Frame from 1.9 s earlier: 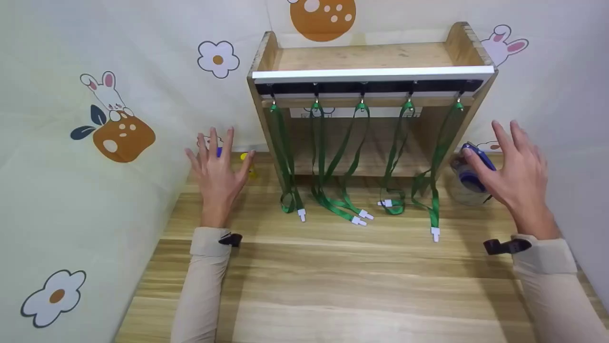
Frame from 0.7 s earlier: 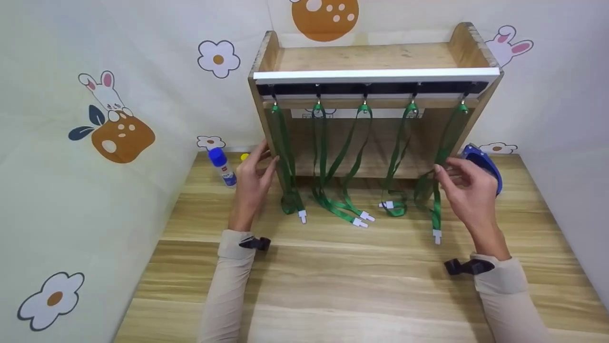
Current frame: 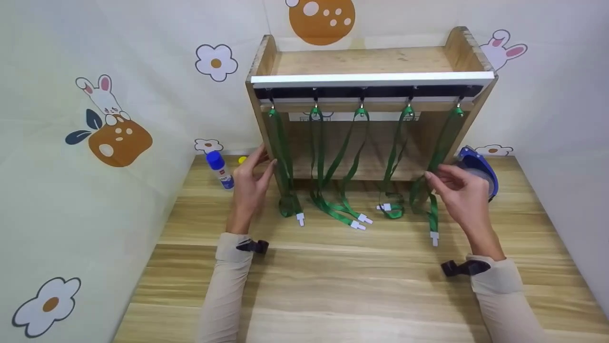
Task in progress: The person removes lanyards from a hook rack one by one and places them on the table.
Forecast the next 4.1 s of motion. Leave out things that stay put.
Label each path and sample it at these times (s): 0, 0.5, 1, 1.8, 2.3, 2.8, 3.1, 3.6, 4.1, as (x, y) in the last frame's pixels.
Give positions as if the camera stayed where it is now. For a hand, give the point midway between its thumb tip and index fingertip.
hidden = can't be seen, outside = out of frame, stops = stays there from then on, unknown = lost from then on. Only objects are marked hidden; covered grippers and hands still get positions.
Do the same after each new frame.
green lanyard: (431, 174) (436, 169) (458, 165) (447, 193) (456, 187) (456, 178) (457, 178) (448, 180) (477, 206)
right hand: (427, 176) (434, 173) (470, 161) (463, 175) (474, 168) (480, 159) (473, 159) (471, 159) (499, 183)

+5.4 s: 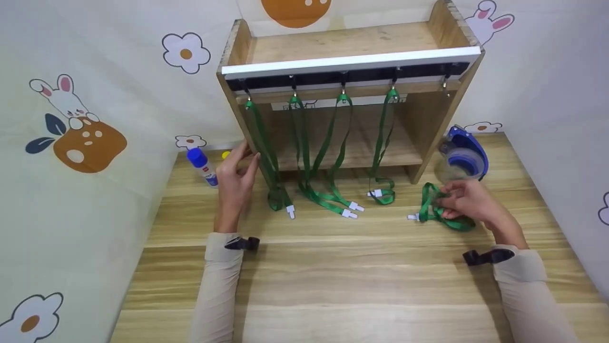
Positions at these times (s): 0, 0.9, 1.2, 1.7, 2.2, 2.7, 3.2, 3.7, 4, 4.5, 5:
green lanyard: (440, 210) (420, 209) stops
green lanyard: (382, 150) (382, 150) (382, 150) (382, 150) (386, 149) (390, 135) (388, 140) (378, 183) (378, 176) (381, 160) (382, 172)
right hand: (435, 201) (436, 192) (421, 186) (375, 162) (376, 156) (385, 140) (388, 144) (376, 172) (381, 162) (384, 145) (384, 162)

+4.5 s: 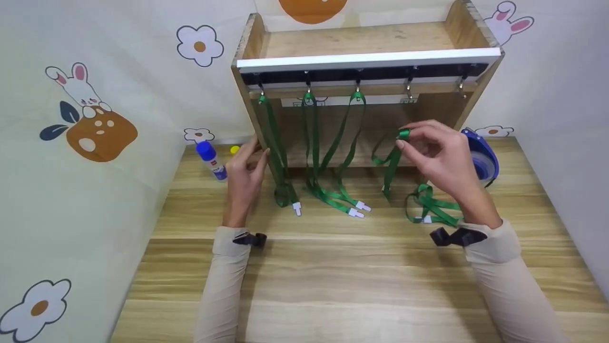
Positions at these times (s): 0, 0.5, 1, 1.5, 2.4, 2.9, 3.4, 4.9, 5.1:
green lanyard: (392, 160) (392, 172) (382, 205) (380, 213) (385, 207) (385, 207) (386, 209) (382, 205) (379, 208)
right hand: (396, 145) (395, 162) (386, 198) (383, 196) (383, 190) (387, 190) (387, 198) (390, 189) (396, 185)

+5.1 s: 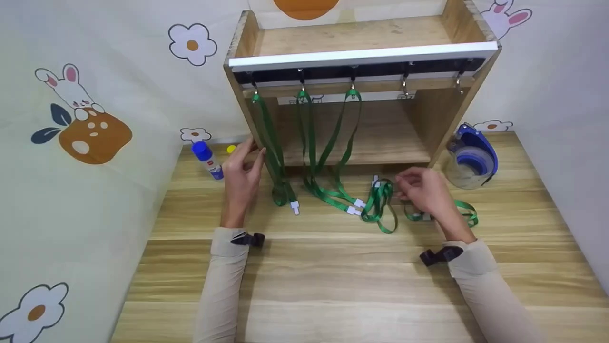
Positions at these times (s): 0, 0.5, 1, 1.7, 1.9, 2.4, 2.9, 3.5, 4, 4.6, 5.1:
green lanyard: (339, 153) (339, 153) (339, 153) (335, 146) (343, 137) (347, 140) (367, 133) (344, 149) (331, 219) (336, 199) (330, 212)
right hand: (394, 182) (426, 153) (378, 155) (322, 153) (328, 137) (329, 151) (353, 126) (323, 159) (340, 214) (340, 167) (329, 193)

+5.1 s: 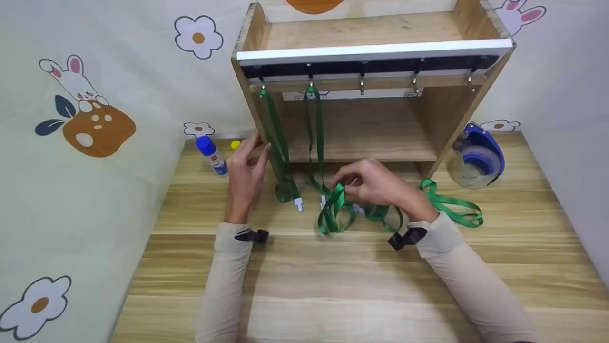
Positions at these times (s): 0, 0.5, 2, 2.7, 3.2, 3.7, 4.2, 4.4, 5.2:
green lanyard: (316, 154) (316, 154) (316, 154) (316, 154) (316, 154) (316, 154) (316, 150) (317, 144) (300, 154)
left hand: (262, 141) (262, 140) (263, 141) (262, 140) (243, 130) (302, 142) (314, 145) (312, 142) (292, 114)
right hand: (334, 190) (342, 193) (411, 153) (447, 138) stops

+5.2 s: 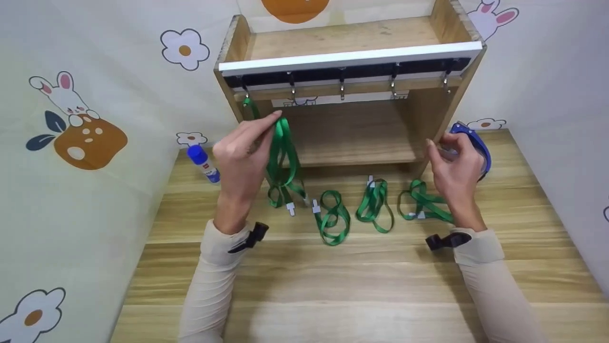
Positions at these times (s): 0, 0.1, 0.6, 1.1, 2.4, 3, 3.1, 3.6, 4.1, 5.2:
green lanyard: (284, 159) (281, 156) (261, 166) (266, 182) (290, 223) (294, 223) (294, 222) (281, 225) stops
green lanyard: (264, 152) (264, 152) (264, 152) (264, 152) (264, 152) (264, 152) (264, 152) (264, 152) (264, 152) (239, 143)
left hand: (275, 121) (270, 118) (247, 134) (257, 153) (282, 203) (307, 212) (301, 212) (286, 190) (264, 154) (221, 135)

